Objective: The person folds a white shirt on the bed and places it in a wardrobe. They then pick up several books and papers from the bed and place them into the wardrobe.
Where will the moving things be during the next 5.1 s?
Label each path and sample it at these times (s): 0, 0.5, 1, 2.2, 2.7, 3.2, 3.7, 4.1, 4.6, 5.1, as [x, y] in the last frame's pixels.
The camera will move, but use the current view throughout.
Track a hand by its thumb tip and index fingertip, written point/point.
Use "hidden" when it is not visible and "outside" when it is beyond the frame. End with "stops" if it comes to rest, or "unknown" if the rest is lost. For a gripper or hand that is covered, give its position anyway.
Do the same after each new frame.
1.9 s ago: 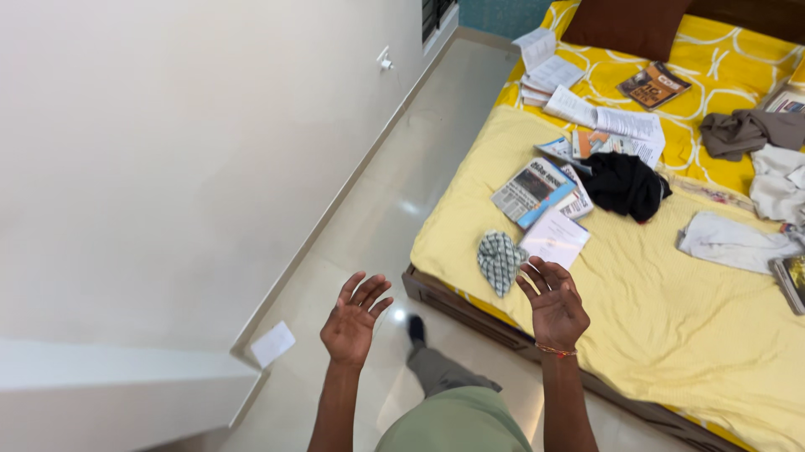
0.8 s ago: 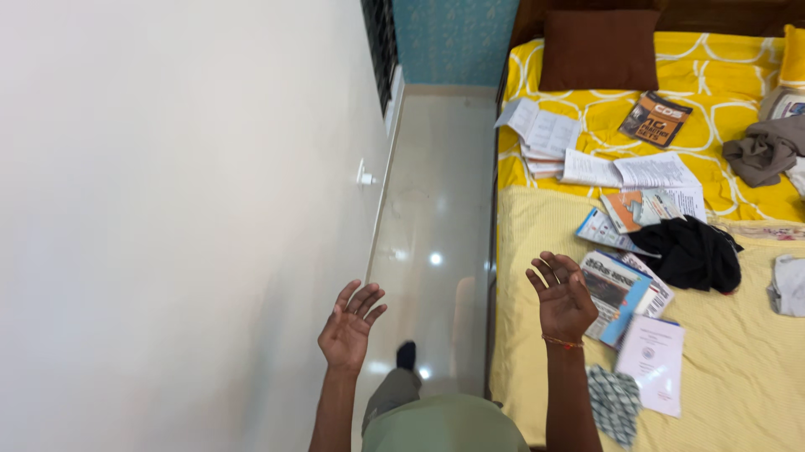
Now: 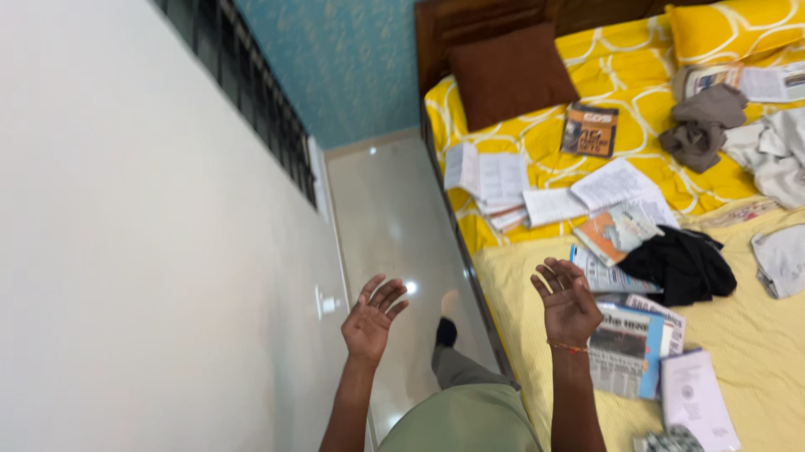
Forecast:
folded white printed leaflet: [482, 173] [482, 173] [482, 173] [500, 177] [504, 163] [489, 149] [471, 151] [475, 150] [461, 147] [454, 117]
white booklet with dense Hindi text: hidden hidden hidden hidden hidden [519, 136] [502, 172] [502, 168] [495, 154] [509, 126]
left hand: [361, 294]/[382, 273] [396, 173]/[414, 170] [429, 163]/[434, 169] [482, 184]/[477, 179] [483, 174]/[497, 162] [471, 164]/[485, 154] [467, 148]/[465, 153] [471, 149]/[468, 155] [460, 143]/[457, 149] [452, 107]/[451, 115]
right hand: [580, 282]/[565, 262] [513, 181]/[504, 174] [452, 187]/[449, 189] [504, 191]/[512, 190] [494, 187]/[498, 173] [492, 156]/[493, 145] [510, 191]/[524, 178] [512, 188]/[524, 175] [505, 171]/[509, 170] [509, 146]/[515, 148]

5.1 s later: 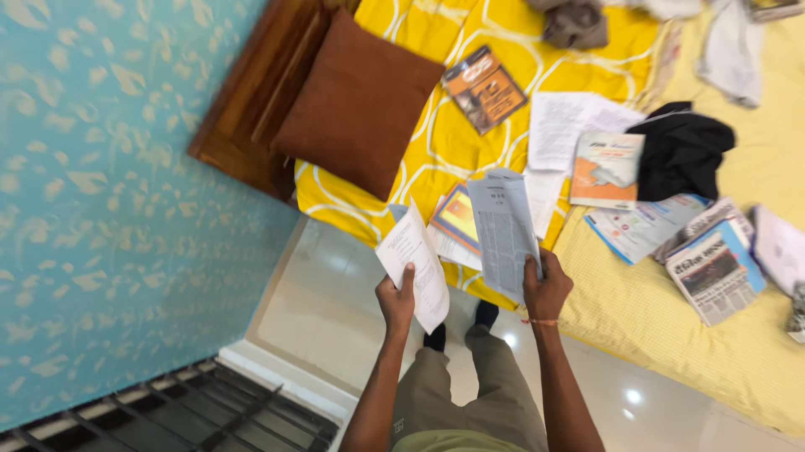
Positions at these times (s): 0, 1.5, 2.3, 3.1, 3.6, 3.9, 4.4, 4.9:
folded white printed leaflet: [413, 261] outside outside outside outside outside outside outside
white booklet with dense Hindi text: [506, 232] outside outside outside outside outside outside outside
left hand: [410, 265]/[411, 265] outside outside outside outside outside outside outside
right hand: [531, 256]/[539, 250] outside outside outside outside outside outside outside

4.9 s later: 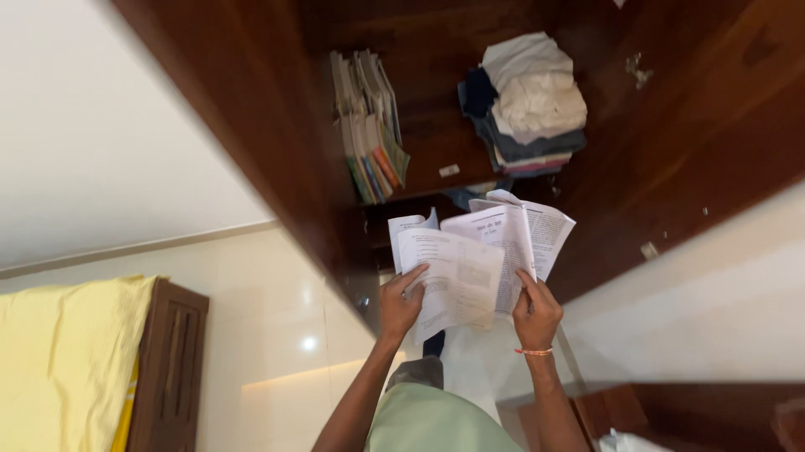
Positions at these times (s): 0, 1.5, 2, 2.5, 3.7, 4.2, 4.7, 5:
folded white printed leaflet: [438, 274] [409, 87] [396, 93] [386, 96] [393, 104] [393, 104] [393, 104] hidden
white booklet with dense Hindi text: [516, 245] [416, 89] [404, 92] [389, 97] [398, 107] [398, 107] [398, 107] hidden
left hand: [422, 285]/[425, 263] [432, 87]/[420, 83] [417, 101]/[408, 96] [405, 104]/[395, 120] [409, 119]/[415, 114] [420, 204]/[438, 191] [363, 379]/[389, 341] outside
right hand: [528, 286]/[521, 269] [446, 112]/[443, 90] [403, 134]/[402, 114] [390, 134]/[391, 126] [470, 101]/[457, 99] [528, 180]/[512, 167] [547, 321]/[524, 292] [508, 408]/[481, 370]

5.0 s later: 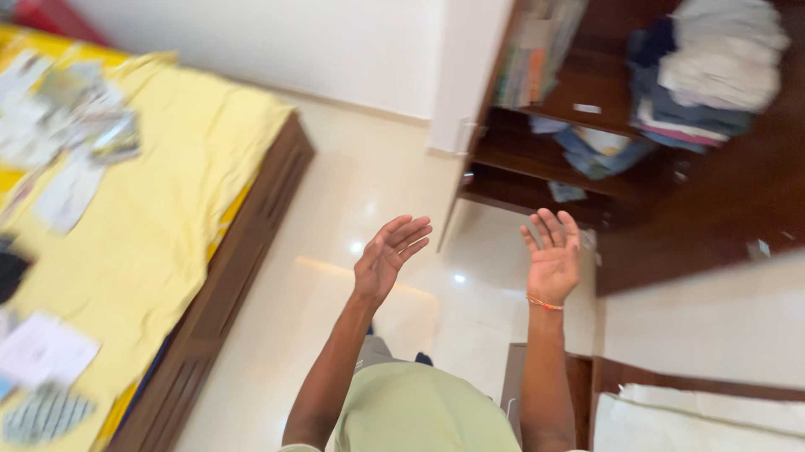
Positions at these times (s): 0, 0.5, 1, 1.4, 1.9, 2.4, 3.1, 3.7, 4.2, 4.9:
left hand: [379, 238]/[409, 218] [77, 446]/[111, 391] outside outside outside outside outside outside outside outside
right hand: [575, 242]/[563, 215] [313, 284]/[296, 267] [2, 412]/outside outside outside outside outside outside outside outside

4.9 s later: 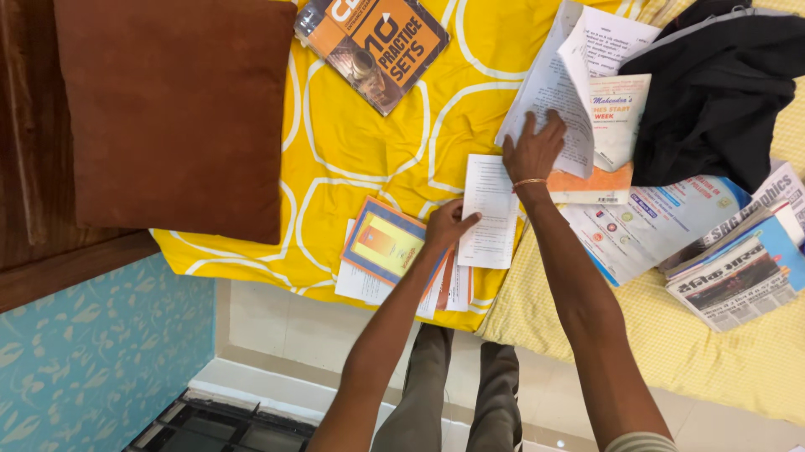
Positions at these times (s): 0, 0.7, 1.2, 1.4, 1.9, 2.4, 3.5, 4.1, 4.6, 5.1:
narrow folded white question paper: [488, 211] [489, 210] [452, 236] [445, 278] outside outside hidden outside hidden hidden
thick white printed paper booklet: [562, 94] [564, 101] [580, 102] [585, 178] outside outside hidden hidden outside hidden
left hand: [480, 217]/[471, 205] [477, 216]/[471, 212] [454, 246]/[451, 237] [447, 281]/[444, 269] outside/[506, 421] outside outside outside unknown
right hand: [505, 142]/[529, 115] [513, 130]/[543, 107] [557, 164]/[571, 153] [591, 245]/[604, 235] outside outside outside outside outside unknown

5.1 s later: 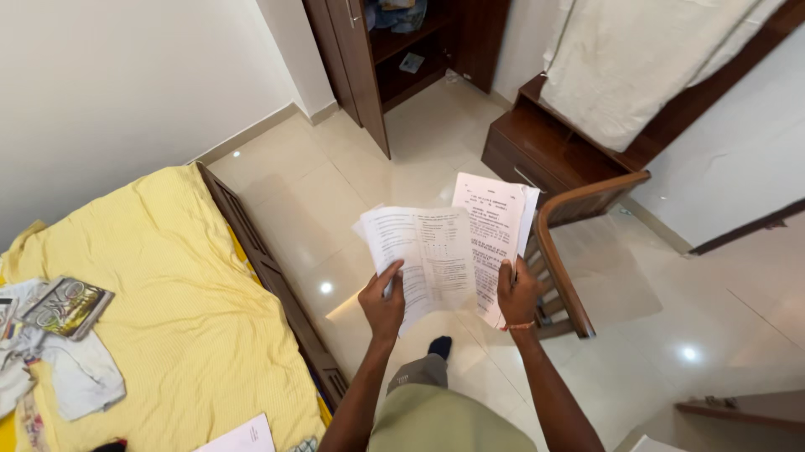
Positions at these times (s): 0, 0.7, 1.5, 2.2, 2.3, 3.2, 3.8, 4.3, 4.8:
narrow folded white question paper: [413, 261] [431, 91] outside outside outside outside outside stops
thick white printed paper booklet: [494, 241] [507, 76] outside outside outside outside outside outside outside
left hand: [399, 274]/[399, 262] [410, 101]/[411, 91] outside outside outside outside outside outside outside
right hand: [506, 262]/[504, 257] [512, 89]/[513, 96] outside outside outside outside outside outside outside

